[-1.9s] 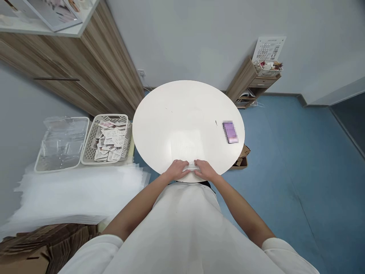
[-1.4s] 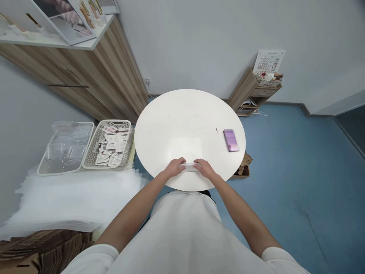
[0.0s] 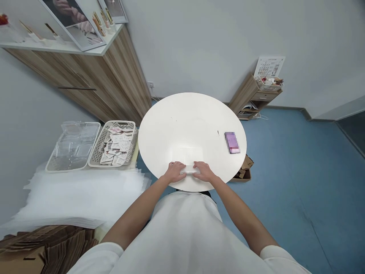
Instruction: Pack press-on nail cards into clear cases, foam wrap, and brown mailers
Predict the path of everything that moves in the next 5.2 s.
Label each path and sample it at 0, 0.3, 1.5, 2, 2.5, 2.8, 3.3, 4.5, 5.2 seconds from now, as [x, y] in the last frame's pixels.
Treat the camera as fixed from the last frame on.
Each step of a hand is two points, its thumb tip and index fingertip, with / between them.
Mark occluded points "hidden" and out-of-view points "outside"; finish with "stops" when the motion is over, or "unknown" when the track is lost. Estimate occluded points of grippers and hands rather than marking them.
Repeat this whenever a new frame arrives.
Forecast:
white foam-wrapped nail case: [190, 170] [188, 162] [183, 157] [183, 158] [178, 162] [182, 160] [183, 159] [185, 171] [185, 163]
left hand: [186, 174]/[187, 168] [182, 163]/[181, 159] [188, 172]/[190, 159] [183, 172]/[181, 161] unknown
right hand: [194, 175]/[193, 169] [194, 161]/[195, 159] [193, 156]/[192, 155] [191, 163]/[191, 154] [186, 168]/[185, 158] [185, 168]/[184, 158] [187, 164]/[185, 159] [187, 177]/[186, 173] [191, 160]/[191, 155]

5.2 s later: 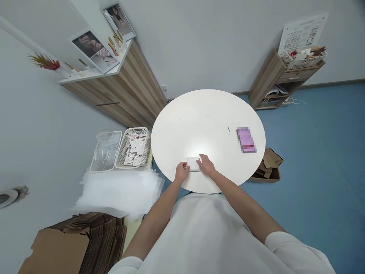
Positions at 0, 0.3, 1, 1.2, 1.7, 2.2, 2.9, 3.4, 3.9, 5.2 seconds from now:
white foam-wrapped nail case: [193, 164] [193, 164] [189, 160] [177, 152] [162, 142] stops
brown cardboard mailer box: [54, 253] [54, 253] [54, 253] [54, 253] [54, 253] [54, 253] [54, 253] [54, 253] outside outside
left hand: [189, 167]/[187, 164] [185, 167]/[184, 167] [182, 164]/[184, 162] [172, 157]/[172, 154] [158, 148]/[157, 144] [158, 153]/[153, 149] [164, 194]/[162, 184] [86, 262]/[84, 254] outside/[77, 271] outside
right hand: [198, 161]/[199, 155] [204, 166]/[204, 161] [194, 161]/[194, 157] [180, 155]/[182, 150] [163, 146]/[166, 139] [168, 148]/[174, 139] [175, 174]/[175, 167] [111, 227]/[109, 220] [86, 235]/[81, 229] [51, 248]/[60, 230]

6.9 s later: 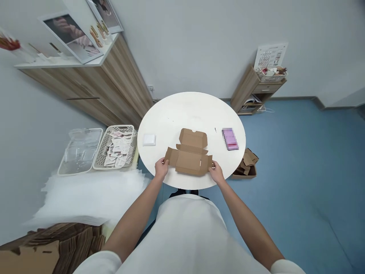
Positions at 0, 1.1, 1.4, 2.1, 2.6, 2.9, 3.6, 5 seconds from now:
brown cardboard mailer box: [191, 154] [189, 151] [188, 150] [186, 152] [180, 156] [179, 157] [180, 161] [184, 158]
left hand: [168, 161]/[169, 159] [176, 170]/[179, 170] [176, 168]/[181, 162] [177, 169]/[181, 152] [169, 176]/[162, 157] [162, 168]/[160, 162] [167, 166]/[166, 163] [178, 178]/[175, 158]
right hand: [209, 168]/[209, 161] [204, 144]/[206, 141] [203, 144]/[204, 139] [193, 164]/[195, 147] [189, 175]/[189, 155] [189, 174]/[188, 156] [185, 182]/[185, 160] [199, 170]/[206, 161]

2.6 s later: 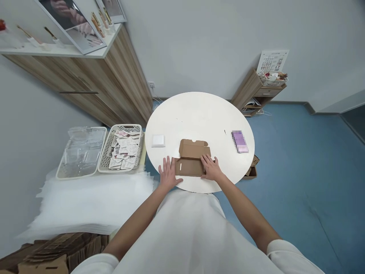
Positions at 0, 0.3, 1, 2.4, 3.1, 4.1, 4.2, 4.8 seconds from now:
brown cardboard mailer box: [192, 158] [191, 158] [192, 163] [196, 160] [201, 161] [210, 149] [210, 149] [211, 146]
left hand: [182, 179]/[174, 158] [174, 171]/[171, 164] [179, 168]/[178, 165] [191, 181]/[186, 159] [198, 181]/[191, 161] [204, 164]/[198, 158] [205, 164]/[199, 158] [189, 160]/[182, 153]
right hand: [202, 177]/[201, 157] [202, 177]/[200, 158] [198, 185]/[198, 162] [212, 172]/[217, 163] [214, 173]/[213, 169] [224, 161]/[220, 158] [225, 160]/[220, 158] [216, 160]/[215, 157]

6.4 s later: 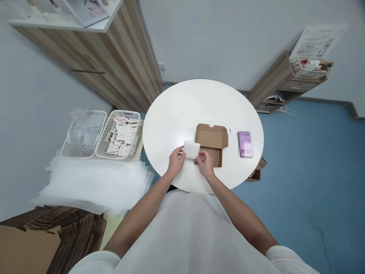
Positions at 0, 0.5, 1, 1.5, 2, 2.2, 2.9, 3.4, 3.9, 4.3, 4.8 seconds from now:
white foam-wrapped nail case: [192, 150] [208, 155] [206, 155] [206, 155] [206, 155] [206, 155] hidden hidden hidden hidden hidden
brown cardboard mailer box: [210, 146] [210, 146] [210, 146] [209, 145] [207, 149] [206, 153] stops
left hand: [184, 154]/[183, 147] [203, 160]/[205, 158] [196, 149]/[193, 145] [192, 137]/[196, 139] [187, 144]/[195, 144] [185, 145]/[194, 147] [196, 160]/[191, 155] [195, 162]/[191, 155] [196, 171]/[194, 155] [195, 157]/[195, 156] [195, 157]/[194, 149]
right hand: [197, 157]/[197, 154] [215, 163]/[214, 159] [223, 153]/[224, 149] [231, 140]/[222, 139] [231, 148]/[221, 144] [233, 150]/[221, 146] [220, 162]/[220, 155] [219, 166]/[221, 157] [218, 172]/[219, 159] [223, 156]/[219, 155] [224, 151]/[222, 159]

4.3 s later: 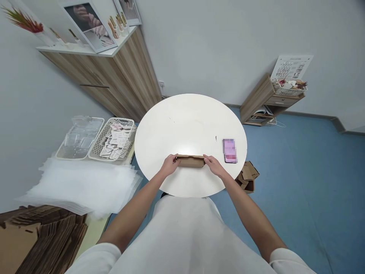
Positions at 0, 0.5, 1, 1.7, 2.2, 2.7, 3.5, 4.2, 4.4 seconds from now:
brown cardboard mailer box: [190, 161] [190, 159] [190, 161] [190, 161] [184, 165] [183, 172] [235, 197] [259, 179] [259, 179]
left hand: [180, 160]/[181, 160] [180, 160]/[180, 153] [176, 161]/[180, 154] [177, 163]/[177, 158] [174, 172]/[171, 165] [171, 170]/[170, 165] [232, 186]/[227, 180] [243, 187]/[236, 179] [223, 179]/[217, 172]
right hand: [205, 159]/[202, 159] [205, 154]/[204, 161] [204, 158]/[200, 157] [203, 166]/[202, 157] [195, 175]/[197, 165] [194, 172]/[196, 169] [252, 201]/[249, 200] [281, 200]/[283, 197] [268, 182]/[269, 176]

